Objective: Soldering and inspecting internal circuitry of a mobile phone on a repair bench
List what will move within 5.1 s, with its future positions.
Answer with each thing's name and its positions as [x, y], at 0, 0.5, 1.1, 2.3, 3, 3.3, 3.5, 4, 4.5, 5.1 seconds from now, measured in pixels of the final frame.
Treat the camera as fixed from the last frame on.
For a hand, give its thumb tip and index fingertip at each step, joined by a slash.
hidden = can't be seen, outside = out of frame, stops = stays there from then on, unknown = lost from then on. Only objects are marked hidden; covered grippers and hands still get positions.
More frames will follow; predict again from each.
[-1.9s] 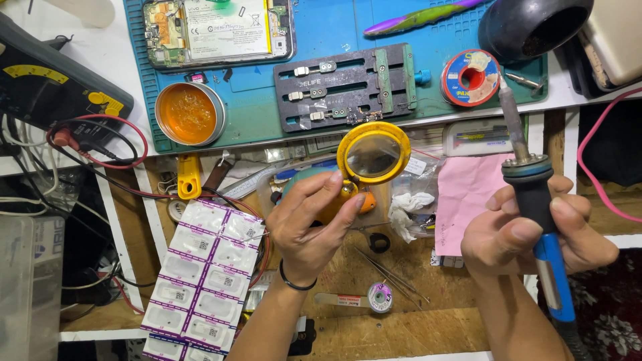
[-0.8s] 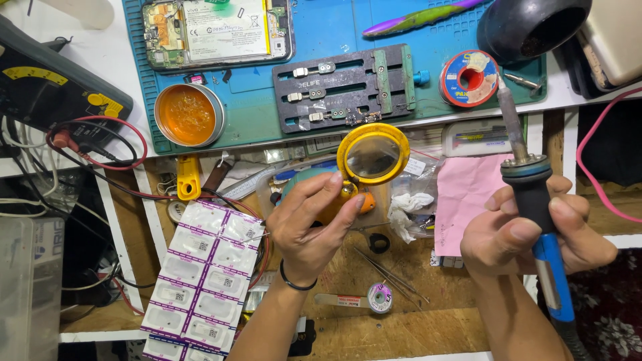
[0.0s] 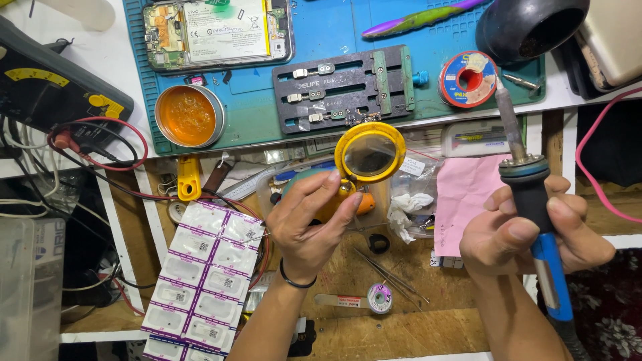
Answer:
yellow folding magnifying glass: [360, 166] [358, 163] [360, 165] [359, 156] [386, 202] [372, 289] [348, 309] [322, 303] stops
blue and black soldering iron: [534, 211] [533, 209] [531, 209] [527, 206] [538, 202] [532, 199] [524, 202] [489, 225] [491, 224] [510, 222]
left hand: [357, 194]/[337, 176] [355, 191]/[335, 173] [358, 195]/[335, 178] [359, 194]/[337, 174] [368, 231]/[361, 202] [353, 291]/[350, 268] [336, 302]/[335, 283] [337, 264]/[338, 256] [338, 245]/[335, 240] [379, 274]/[378, 274]
right hand: [533, 222]/[557, 214] [532, 221]/[557, 214] [529, 221]/[555, 213] [525, 218]/[548, 211] [537, 212]/[562, 205] [541, 199]/[547, 189] [522, 197]/[527, 184] [468, 207]/[480, 201] [474, 209]/[481, 201] [497, 209]/[501, 198]

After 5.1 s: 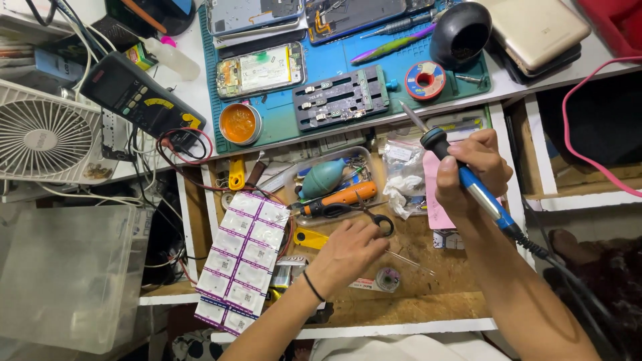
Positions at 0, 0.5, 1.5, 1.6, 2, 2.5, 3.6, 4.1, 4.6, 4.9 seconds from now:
blue and black soldering iron: [458, 168] [426, 177] [426, 173] [427, 171] [406, 177] [393, 177] [392, 176] stops
metal tweezers: [406, 261] [320, 143] [333, 109] [334, 107] [337, 112] stops
left hand: [382, 246]/[382, 246] [306, 162]/[308, 145] [309, 112]/[318, 106] stops
right hand: [446, 158]/[450, 152] [411, 163]/[413, 159] [415, 160]/[416, 157] [414, 160]/[416, 155] [392, 171]/[390, 163] [381, 174]/[377, 165] [382, 173]/[376, 165] stops

